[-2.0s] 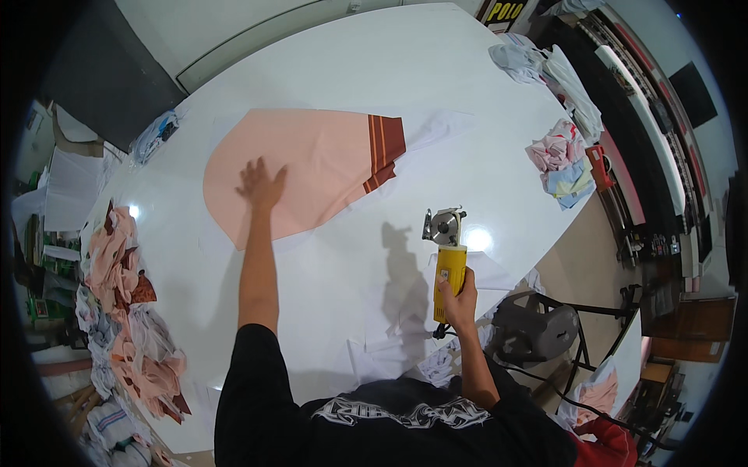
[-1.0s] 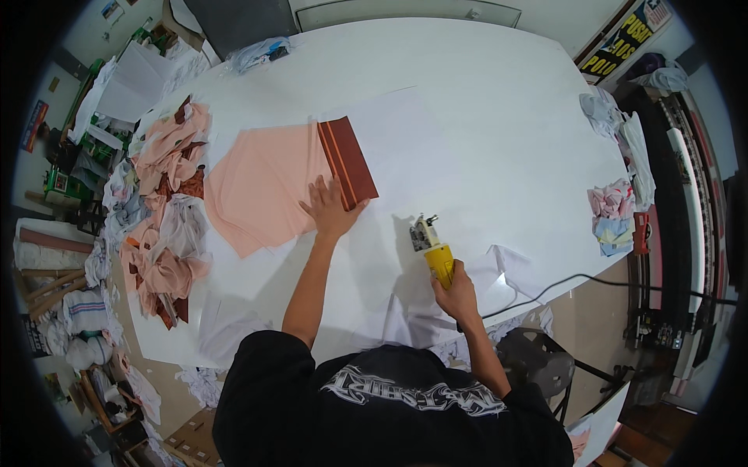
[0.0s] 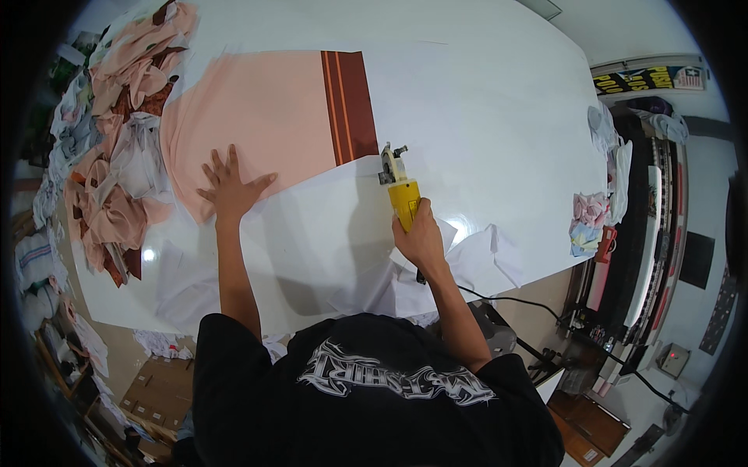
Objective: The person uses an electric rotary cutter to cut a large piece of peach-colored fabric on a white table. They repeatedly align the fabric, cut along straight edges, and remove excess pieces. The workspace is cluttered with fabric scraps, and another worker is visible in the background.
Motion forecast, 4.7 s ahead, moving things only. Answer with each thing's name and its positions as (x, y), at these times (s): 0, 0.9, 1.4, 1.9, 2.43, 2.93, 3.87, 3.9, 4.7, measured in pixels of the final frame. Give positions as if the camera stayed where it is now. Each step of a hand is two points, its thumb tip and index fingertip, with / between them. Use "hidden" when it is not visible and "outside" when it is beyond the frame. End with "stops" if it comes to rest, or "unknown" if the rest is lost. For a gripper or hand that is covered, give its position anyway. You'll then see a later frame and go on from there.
yellow electric rotary cutter: (403, 195) (395, 121) (387, 70) (437, 79) (523, 208) (500, 218) (419, 233) (421, 231) (419, 209)
peach sleeve piece with brown cuff: (271, 123) (268, 124) (266, 124) (265, 124) (430, 173) (341, 45) (317, 97) stops
wide white fabric offcut: (415, 99) (415, 99) (415, 99) (466, 135) (484, 195) (494, 240) stops
left hand: (273, 178)/(231, 147) (276, 181)/(232, 149) (278, 185)/(233, 152) (295, 99)/(247, 83) (415, 145)/(424, 116) (378, 109)/(348, 74) (319, 196)/(304, 168) (317, 191)/(299, 158) unknown
right hand: (398, 218)/(417, 207) (389, 144)/(409, 139) (380, 86)/(401, 82) (425, 85)/(443, 88) (515, 211)/(520, 216) (490, 227)/(499, 226) (418, 253)/(433, 238) (418, 249)/(433, 236) (417, 230)/(434, 219)

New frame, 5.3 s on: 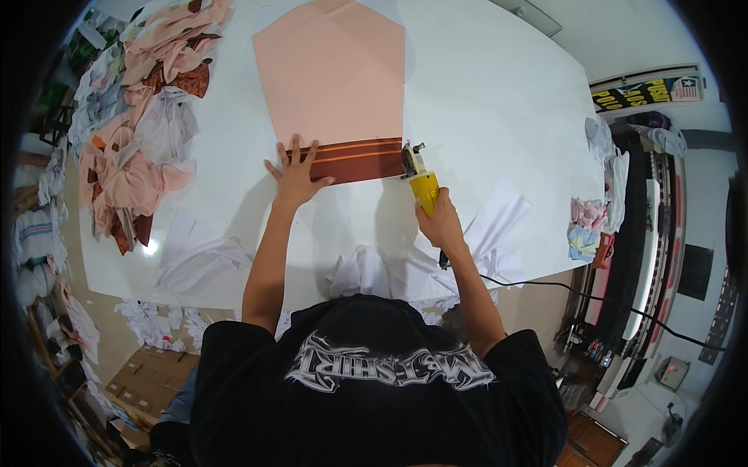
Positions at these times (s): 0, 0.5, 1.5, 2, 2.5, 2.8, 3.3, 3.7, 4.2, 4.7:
yellow electric rotary cutter: (423, 187) (423, 158) (424, 71) (425, 37) (430, 123) (410, 214) (396, 239) (395, 235) (392, 205) (395, 160)
peach sleeve piece with brown cuff: (335, 88) (334, 89) (336, 88) (336, 87) (278, 147) (285, 146) (281, 170) stops
left hand: (333, 183)/(315, 144) (335, 185)/(317, 145) (335, 192)/(316, 151) (335, 196)/(318, 154) (238, 215)/(217, 182) (314, 210)/(282, 167) (292, 246)/(269, 193) stops
right hand: (419, 206)/(436, 199) (416, 176)/(434, 172) (416, 83)/(437, 82) (415, 47)/(440, 45) (425, 137)/(442, 135) (409, 235)/(427, 223) (391, 259)/(410, 249) (388, 255)/(409, 246) (384, 224)/(405, 216) (390, 180)/(410, 170)

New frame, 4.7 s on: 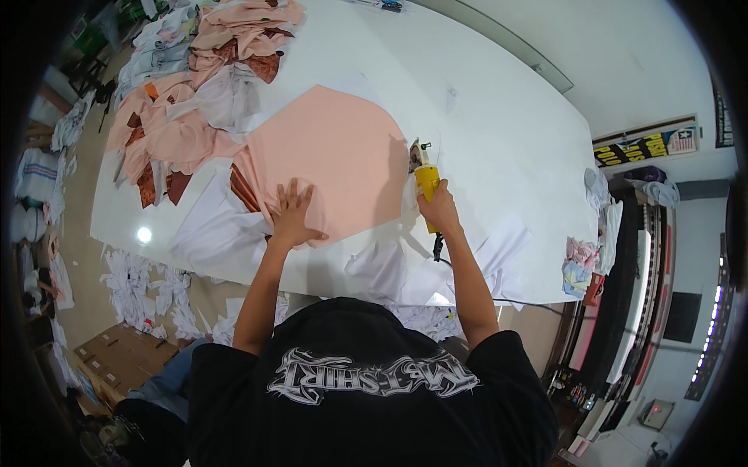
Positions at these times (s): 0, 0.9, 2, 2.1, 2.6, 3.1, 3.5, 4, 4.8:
yellow electric rotary cutter: (427, 179) (419, 137) (390, 103) (386, 101) (358, 89) (347, 81) (491, 153) (535, 227) (432, 248)
peach sleeve piece with brown cuff: (325, 166) (324, 167) (324, 172) (324, 171) (324, 173) (323, 170) (336, 147) (422, 165) (335, 151)
left hand: (322, 241)/(310, 187) (318, 246)/(304, 191) (322, 254)/(306, 201) (323, 254)/(306, 201) (325, 253)/(310, 200) (321, 234)/(299, 191) (385, 152)/(374, 121) (436, 143)/(432, 120) (335, 229)/(327, 170)
right hand: (420, 195)/(438, 190) (420, 154)/(434, 144) (401, 116)/(405, 101) (397, 112)/(402, 99) (372, 102)/(371, 81) (358, 95)/(368, 84) (485, 158)/(493, 160) (529, 234)/(531, 236) (431, 266)/(445, 256)

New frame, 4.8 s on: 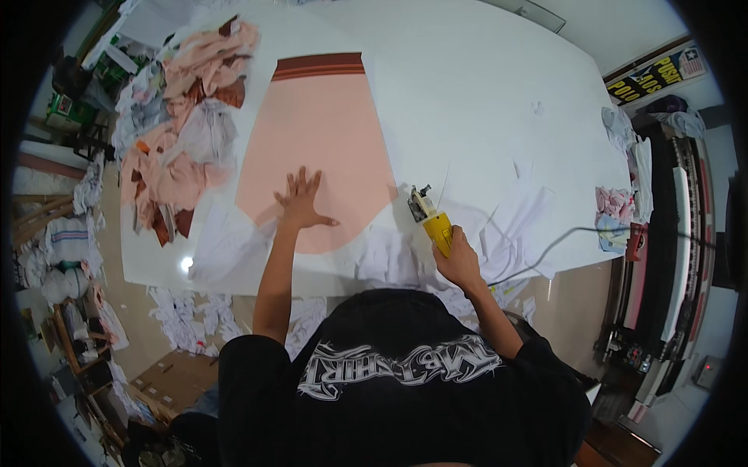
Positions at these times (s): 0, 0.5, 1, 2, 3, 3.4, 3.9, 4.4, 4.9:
yellow electric rotary cutter: (436, 226) (420, 223) (418, 208) (392, 110) (378, 65) (377, 58) (428, 119) (493, 217) (507, 227)
peach sleeve piece with brown cuff: (318, 152) (321, 153) (322, 153) (324, 153) (326, 150) (327, 153) (337, 161) (197, 98) (197, 113)
white fabric offcut: (228, 248) (228, 248) (228, 248) (228, 248) (228, 248) (228, 248) (228, 248) (228, 248) (331, 234)
right hand: (438, 246)/(452, 233) (418, 242)/(436, 231) (417, 226)/(436, 217) (394, 127)/(414, 120) (378, 79)/(399, 71) (373, 69)/(398, 63) (427, 124)/(439, 131) (490, 217)/(493, 224) (507, 228)/(506, 233)

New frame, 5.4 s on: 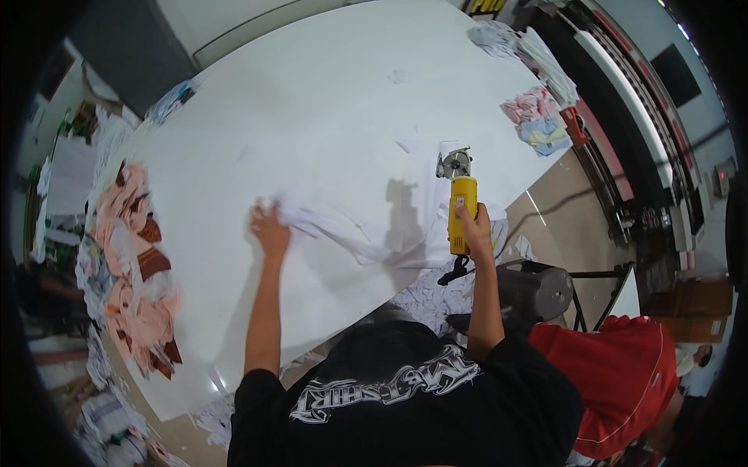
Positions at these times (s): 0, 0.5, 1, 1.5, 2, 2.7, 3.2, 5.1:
yellow electric rotary cutter: (463, 196) (485, 188) (468, 167) (476, 151) stops
white fabric offcut: (327, 222) (448, 243) hidden hidden hidden hidden hidden hidden
wide white fabric offcut: (427, 216) (462, 217) hidden hidden hidden hidden hidden hidden
crumpled white fabric offcut: (386, 243) (443, 263) hidden hidden hidden hidden hidden hidden
small white fabric scrap: (396, 77) (396, 77) (396, 77) (396, 77) (368, 77) (238, 302) hidden hidden
thin white fabric scrap: (409, 146) (409, 146) (409, 146) (407, 126) hidden hidden hidden hidden
small white fabric scrap: (245, 154) (245, 154) (245, 154) (245, 154) (245, 154) (228, 309) hidden hidden
left hand: (289, 221)/(278, 205) (445, 258)/(450, 240) (234, 271)/(221, 269) (239, 314)/(222, 314) (252, 317)/(232, 317) (256, 287)/(234, 292) (271, 314)/(264, 312) (338, 460)/(340, 458)
right hand: (458, 205)/(462, 209) (477, 198)/(480, 203) (461, 170)/(466, 179) (411, 148)/(427, 135) (368, 76)/(378, 70) (239, 283)/(230, 280) (297, 227)/(288, 210) (249, 413)/(237, 405)

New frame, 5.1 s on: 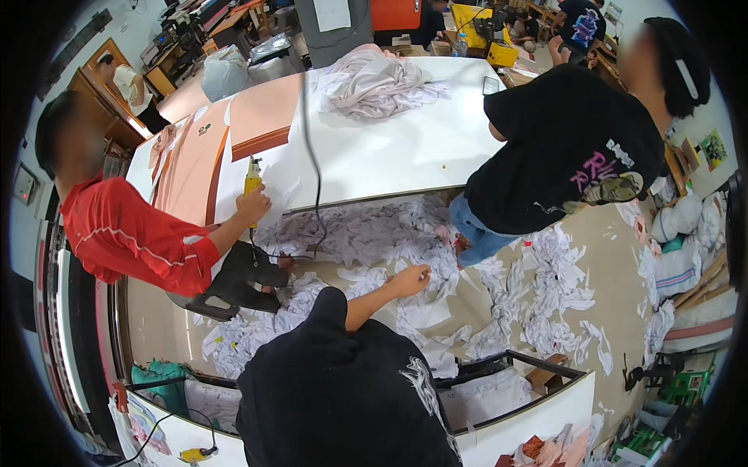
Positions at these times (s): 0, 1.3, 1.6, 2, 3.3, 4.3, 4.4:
large peach and white printed fabric sheet: (372, 82) (370, 44) (366, 16) (261, 70) outside outside outside
left hand: (427, 279)/(427, 275) (345, 6)/(343, 3) outside (302, 53)/(298, 42) outside outside unknown
right hand: (479, 379)/(489, 381) (452, 325)/(458, 329) (449, 313)/(453, 317) (439, 269)/(447, 267) outside outside outside

